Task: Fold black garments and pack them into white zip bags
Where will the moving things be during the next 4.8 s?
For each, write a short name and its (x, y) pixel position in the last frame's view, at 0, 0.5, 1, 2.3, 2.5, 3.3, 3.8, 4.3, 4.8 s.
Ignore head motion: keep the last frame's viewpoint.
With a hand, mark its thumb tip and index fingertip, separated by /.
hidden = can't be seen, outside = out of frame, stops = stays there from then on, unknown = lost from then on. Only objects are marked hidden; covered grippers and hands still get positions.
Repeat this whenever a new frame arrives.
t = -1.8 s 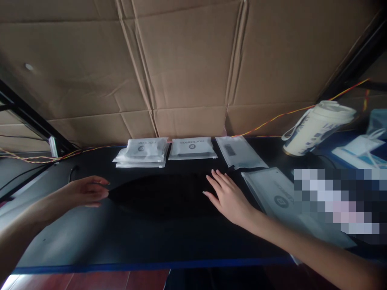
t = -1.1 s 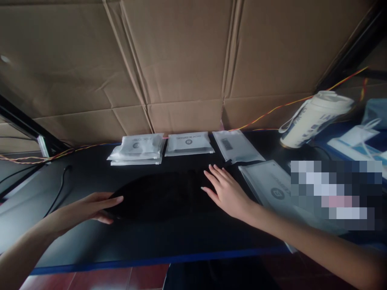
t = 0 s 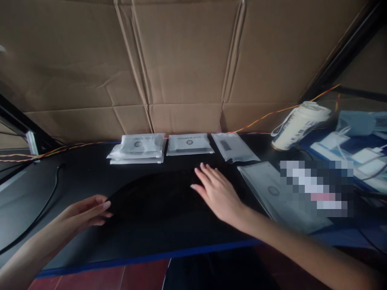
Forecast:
black garment: (166, 196) (169, 191) (207, 189) (208, 183) (208, 179) (199, 187) (198, 190) (193, 191) (201, 160)
left hand: (114, 204)/(110, 203) (117, 188)/(111, 174) (218, 162)/(213, 158) (205, 192)/(207, 178) (194, 173)/(200, 167) (192, 176)/(193, 177) (191, 176)/(191, 174) (188, 175)/(190, 167) (189, 176)/(192, 169)
right hand: (194, 188)/(195, 171) (170, 205)/(183, 178) (222, 164)/(208, 172) unknown

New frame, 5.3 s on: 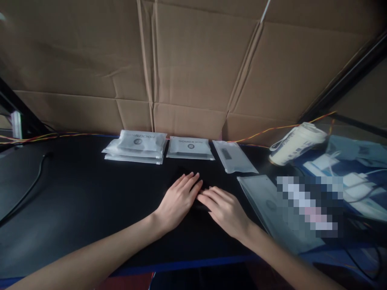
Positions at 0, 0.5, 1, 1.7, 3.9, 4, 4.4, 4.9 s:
black garment: (198, 201) (203, 198) (202, 195) (215, 205) hidden hidden (222, 212) hidden
white zip bag with logo: (275, 213) (275, 213) (275, 209) (242, 204) (231, 207) (234, 208) (233, 210) (237, 218)
left hand: (191, 192)/(203, 182) (186, 195)/(204, 181) (184, 194)/(203, 183) (207, 198)/(216, 184) unknown
right hand: (213, 201)/(197, 200) (218, 197)/(205, 192) (254, 203)/(255, 196) (223, 215)/(210, 214) (222, 208)/(215, 214) (226, 205)/(219, 212) (235, 197)/(232, 208) (214, 173)/(210, 171)

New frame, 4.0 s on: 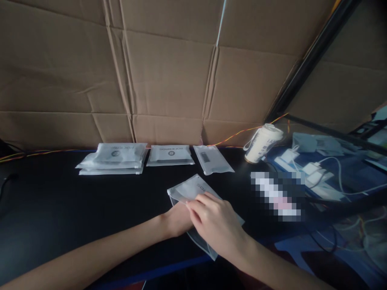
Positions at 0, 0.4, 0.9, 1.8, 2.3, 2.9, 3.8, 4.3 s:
white zip bag with logo: (204, 208) (203, 209) (209, 215) (207, 209) (213, 206) (215, 209) (204, 219) (198, 226)
right hand: (196, 206)/(191, 213) (203, 197)/(201, 207) (187, 177)/(184, 176) (185, 171)/(185, 176) (192, 166)/(193, 172) (190, 171)/(192, 177) (184, 222)/(181, 197) (183, 262)/(167, 224)

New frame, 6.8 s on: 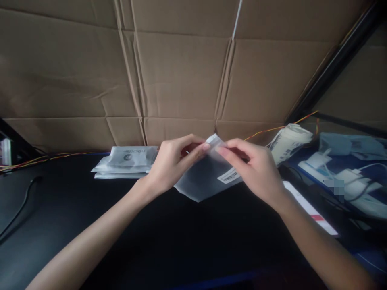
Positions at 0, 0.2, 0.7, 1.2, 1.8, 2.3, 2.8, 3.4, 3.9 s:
white zip bag with logo: (207, 172) (211, 176) (263, 171) (259, 190) (228, 231) (229, 224) (253, 227) (276, 231) (275, 229)
black garment: hidden hidden hidden hidden hidden hidden (214, 220) (210, 213) (218, 204)
left hand: (209, 149)/(208, 149) (214, 151)/(213, 150) (215, 170)/(210, 172) (199, 172)/(199, 174) (192, 203)/(187, 201) (220, 201)/(207, 213) (225, 213)/(222, 202) (206, 196)/(200, 186) (241, 243)/(221, 215)
right hand: (220, 151)/(216, 153) (218, 158)/(214, 160) (286, 147)/(282, 148) (282, 197)/(274, 197) (242, 217)/(243, 212) (242, 210)/(241, 208) (262, 205)/(260, 203) (270, 203)/(278, 188) (241, 217)/(243, 196)

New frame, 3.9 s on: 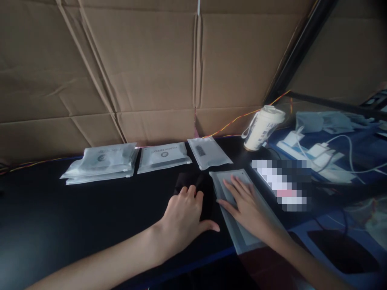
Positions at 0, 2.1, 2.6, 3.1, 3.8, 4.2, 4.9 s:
black garment: (197, 193) (165, 211) (158, 204) (161, 237) (166, 234) (166, 231) (160, 231)
left hand: (218, 226)/(200, 203) (121, 193)/(122, 193) unknown
right hand: (220, 202)/(223, 182) (206, 185)/(208, 182) (228, 185)/(229, 179) (232, 268)/(217, 237) (181, 202)/(184, 178) (181, 219)/(182, 187) (174, 241)/(174, 196)

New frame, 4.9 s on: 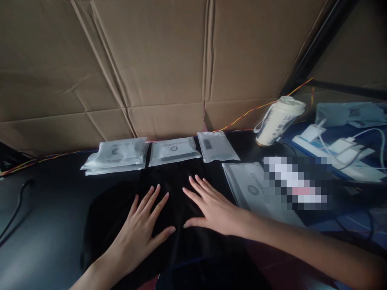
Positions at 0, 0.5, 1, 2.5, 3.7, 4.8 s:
black garment: (172, 222) (180, 212) (178, 215) (177, 219) (167, 219) (173, 219)
left hand: (171, 230)/(170, 196) (180, 214)/(179, 185) (177, 248)/(181, 208) (120, 191)/(114, 187) (98, 215)/(105, 213) (101, 221)/(106, 205)
right hand: (186, 231)/(184, 189) (200, 217)/(198, 182) (207, 251)/(197, 199) (190, 194)/(191, 172) (129, 182)/(130, 183) (129, 177)/(133, 177)

